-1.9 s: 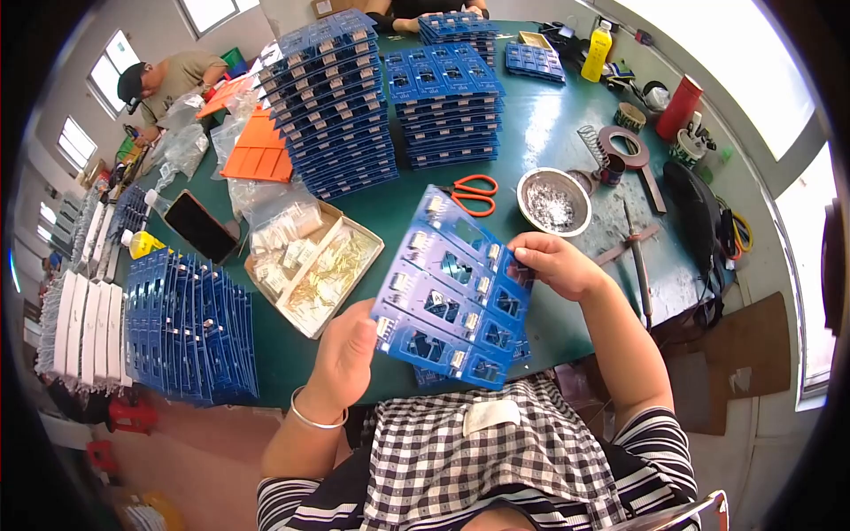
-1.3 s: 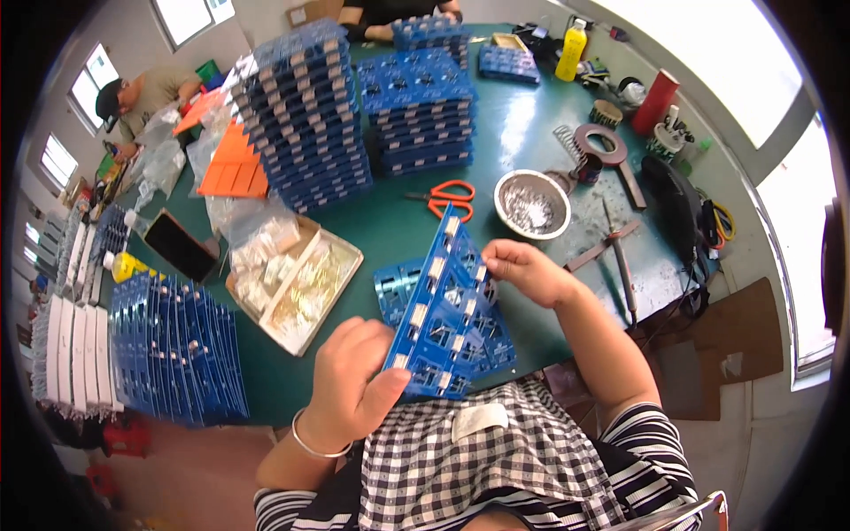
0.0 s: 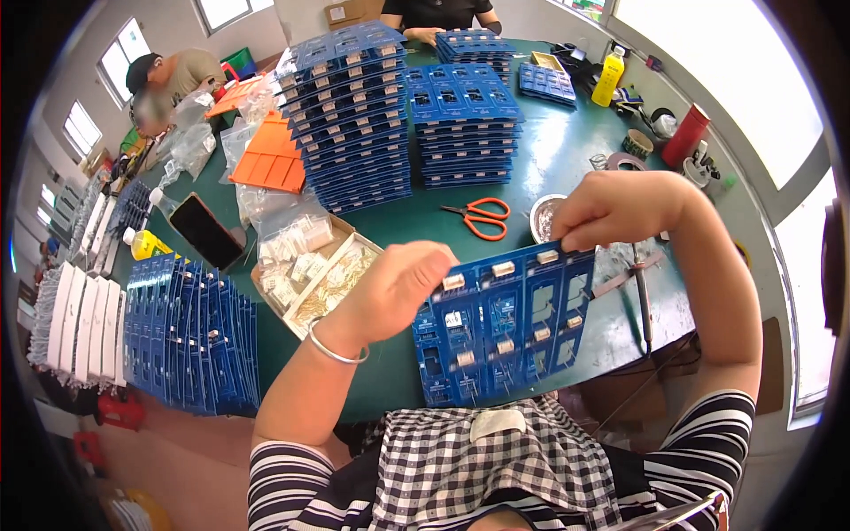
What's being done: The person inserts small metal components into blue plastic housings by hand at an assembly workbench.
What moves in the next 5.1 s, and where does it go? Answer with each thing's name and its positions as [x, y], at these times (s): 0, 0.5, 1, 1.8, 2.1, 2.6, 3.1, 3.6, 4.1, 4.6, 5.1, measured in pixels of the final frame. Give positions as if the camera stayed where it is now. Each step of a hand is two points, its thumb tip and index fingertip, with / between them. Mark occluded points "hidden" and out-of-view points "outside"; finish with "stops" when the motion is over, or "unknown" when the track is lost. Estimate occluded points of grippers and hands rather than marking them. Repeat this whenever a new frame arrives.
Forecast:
blue circuit board panel with white connectors: [505, 323] [520, 38] [463, 65] [500, 68] [476, 74] [468, 87] [455, 97] stops
blue circuit board panel with white connectors: [149, 316] [149, 316] [149, 316] [149, 316] [149, 316] [149, 316] [149, 316] [149, 316] [136, 328] [335, 290] [469, 298]
thin solder wire: hidden hidden hidden [382, 294] [374, 305] [378, 306] [347, 414] hidden hidden hidden hidden
left hand: [439, 252]/[450, 275] [363, 274]/[371, 278] [355, 297]/[357, 300] [374, 306]/[375, 308] [365, 317]/[368, 318] [366, 319]/[369, 317] [337, 426]/[338, 423] [379, 449]/[378, 445] [333, 444]/[340, 437] [392, 368]/[382, 291] [443, 333]/[452, 288]
right hand: [569, 242]/[564, 241] [601, 78]/[596, 74] [523, 91]/[513, 87] [515, 75]/[513, 81] [474, 81]/[474, 87] [458, 101]/[449, 109] [499, 102]/[495, 117] [224, 285]/[193, 286] [152, 257]/[142, 255] [416, 323]/[399, 306] [562, 288]/[550, 258]

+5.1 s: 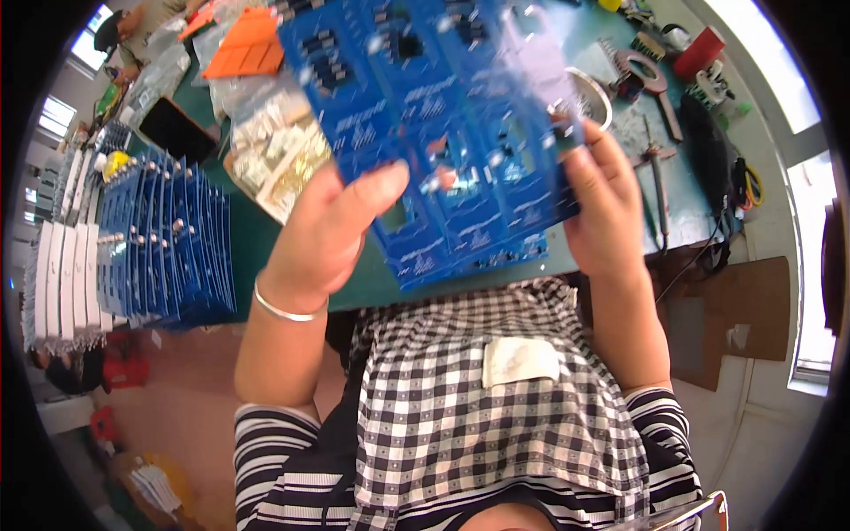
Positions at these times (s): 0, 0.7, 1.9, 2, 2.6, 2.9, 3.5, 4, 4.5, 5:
blue circuit board panel with white connectors: [438, 133] [463, 195] [483, 191] [487, 194] [496, 197] [494, 201] [499, 210] [484, 202] stops
small bunch of gold metal pins: hidden hidden hidden hidden hidden [315, 204] [364, 212] [418, 221] [417, 224] [389, 205]
left hand: [396, 172]/[420, 133] [414, 248]/[402, 224] [289, 207]/[287, 187] [269, 193]/[272, 174] [295, 212]/[315, 193] [304, 204]/[314, 194] [315, 201]/[315, 195] [413, 229]/[417, 229] [408, 226]/[411, 226] [381, 208]/[387, 206]
right hand: [571, 145]/[553, 114] [522, 226]/[539, 194] [493, 247]/[495, 180] [482, 256]/[482, 189] [499, 264]/[491, 199] [498, 268]/[491, 204] [510, 267]/[497, 206] [423, 215]/[418, 205] [453, 160]/[454, 157] [433, 165]/[413, 150]

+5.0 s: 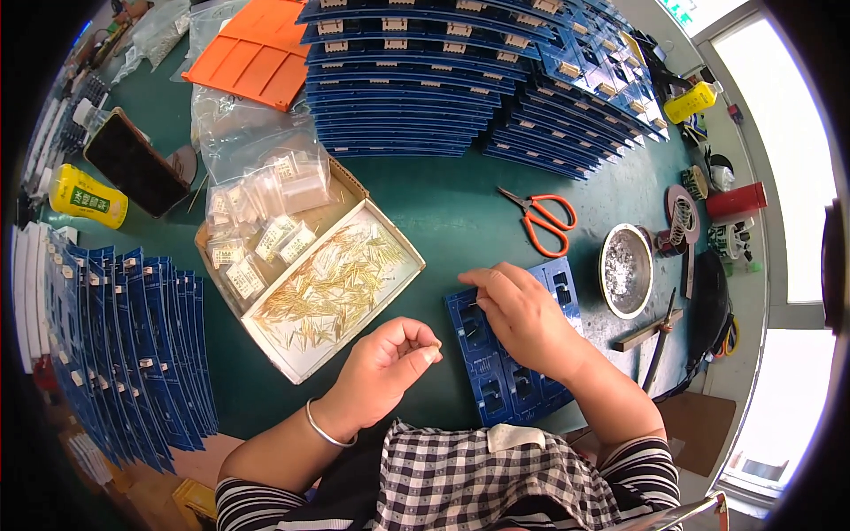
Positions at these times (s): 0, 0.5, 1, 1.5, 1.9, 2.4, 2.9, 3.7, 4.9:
blue circuit board panel with white connectors: [515, 339] [515, 339] [515, 339] [515, 339] [515, 339] [515, 339] [515, 339] [520, 341] [508, 361]
thin solder wire: hidden hidden hidden hidden [433, 315] [432, 314] [434, 314] [450, 334] [353, 357]
small bunch of gold metal pins: [437, 348] [436, 348] [447, 340] [457, 354] hidden hidden hidden hidden hidden
left hand: [430, 353]/[432, 345] [427, 350]/[430, 340] [439, 350]/[442, 329] [450, 362]/[455, 338] [437, 359]/[442, 348] [436, 359]/[442, 349] [436, 359]/[443, 349] [452, 374]/[459, 368] [380, 392]/[378, 387]
right hand: [485, 303]/[469, 283] [482, 308]/[461, 276] [475, 321]/[461, 296] [468, 359]/[469, 348] [492, 325]/[500, 321] [490, 320]/[499, 319] [491, 320]/[499, 319] [466, 364]/[485, 312] [447, 366]/[435, 340]

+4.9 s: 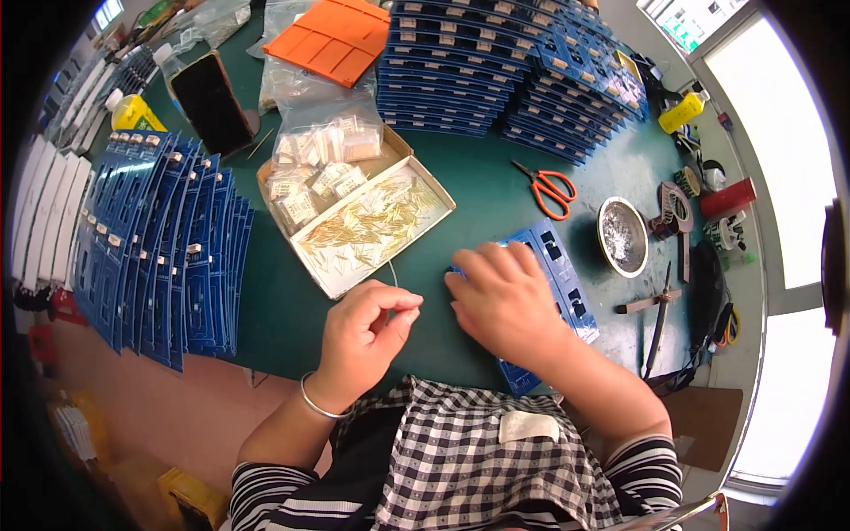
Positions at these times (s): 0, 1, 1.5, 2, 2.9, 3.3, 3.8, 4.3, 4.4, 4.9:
blue circuit board panel with white connectors: [526, 305] [527, 307] [527, 307] [527, 307] [526, 304] [531, 299] [533, 290] stops
thin solder wire: [393, 273] [393, 266] [358, 312] [329, 352] [320, 345] [457, 256] [477, 273] [482, 276] [483, 275] [456, 253]
small bunch of gold metal pins: hidden hidden hidden hidden hidden [468, 289] [487, 301] [492, 312] [495, 312] [467, 288]
left hand: [412, 314]/[413, 302] [405, 293]/[405, 284] [343, 264]/[338, 253] [345, 233]/[353, 217] [336, 217]/[339, 211] [458, 287]/[461, 286] [483, 308]/[482, 307] [484, 321]/[481, 310] [485, 320]/[482, 310] [459, 287]/[461, 287]
right hand: [471, 304]/[463, 275] [455, 287]/[453, 276] [438, 239]/[443, 235] [461, 214]/[469, 210] [521, 279]/[530, 272] [506, 309]/[510, 301] [497, 307]/[496, 298] [503, 316]/[506, 308] [506, 314]/[510, 308] [527, 286]/[530, 280]

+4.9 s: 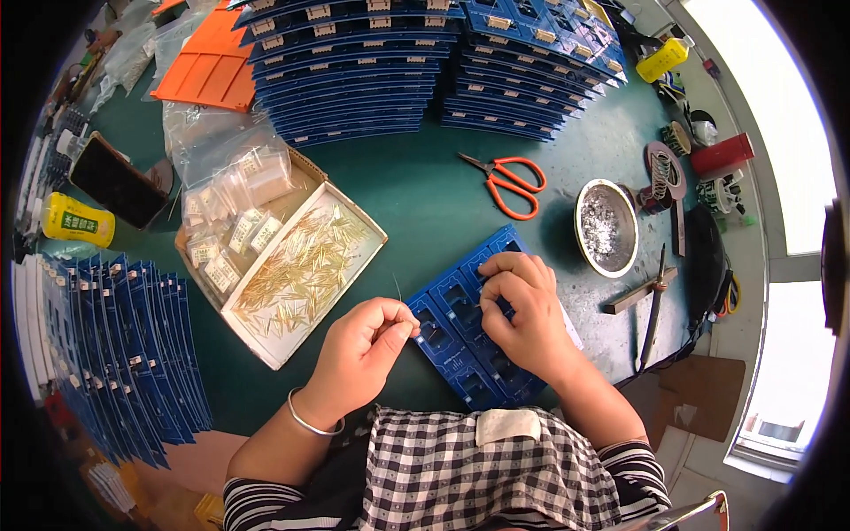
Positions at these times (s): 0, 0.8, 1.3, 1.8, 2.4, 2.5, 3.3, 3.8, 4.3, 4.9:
thin solder wire: [397, 287] [406, 291] [409, 289] [409, 289] [407, 289] [409, 288] [411, 291] [416, 293] [414, 295] [410, 289]
small bunch of gold metal pins: [416, 327] [425, 331] stops
left hand: [406, 328]/[409, 325] [415, 333]/[418, 328] [418, 333]/[419, 330] [419, 333]/[419, 330] [418, 334]/[419, 331] [418, 336]/[420, 331] [421, 332]/[424, 329] [425, 333]/[426, 327] [422, 335]/[424, 334] [419, 330]/[420, 328]
right hand: [488, 307]/[490, 301] [477, 302]/[478, 295] [481, 303]/[480, 292] [477, 301]/[478, 292] [477, 330]/[478, 300] [471, 351]/[477, 297] [468, 352]/[477, 292] [439, 338]/[440, 324] [484, 284]/[469, 273] [460, 296]/[439, 268]

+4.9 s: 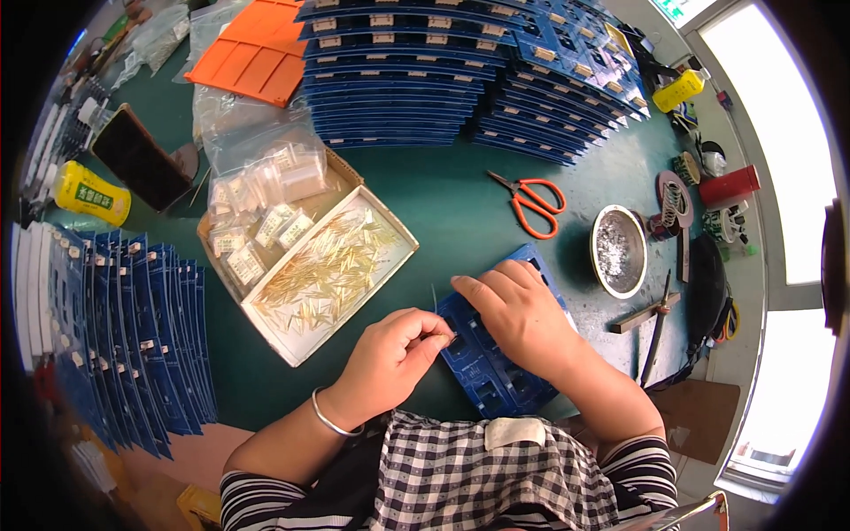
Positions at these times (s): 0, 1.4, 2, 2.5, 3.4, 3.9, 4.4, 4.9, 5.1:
thin solder wire: [434, 297] [417, 300] [364, 367] [367, 370] [410, 312] [430, 284] [438, 290] [423, 302] [417, 297]
small bunch of gold metal pins: [452, 337] [432, 330] [372, 287] [377, 293] [440, 322] [445, 327] [448, 334] [435, 340] [430, 332]
left hand: [440, 337]/[441, 335] [420, 332]/[428, 322] [368, 296]/[364, 274] [374, 300]/[366, 281] [431, 330]/[434, 310] [436, 336]/[435, 298] [439, 341]/[439, 311] [428, 346]/[429, 337] [424, 337]/[423, 329]
right hand: [481, 308]/[464, 278] [534, 278]/[520, 269] [515, 279]/[503, 246] [517, 295]/[508, 277] [503, 319]/[487, 296] [457, 328]/[452, 318] [461, 333]/[465, 323] [540, 264]/[544, 263] [530, 260]/[533, 258]

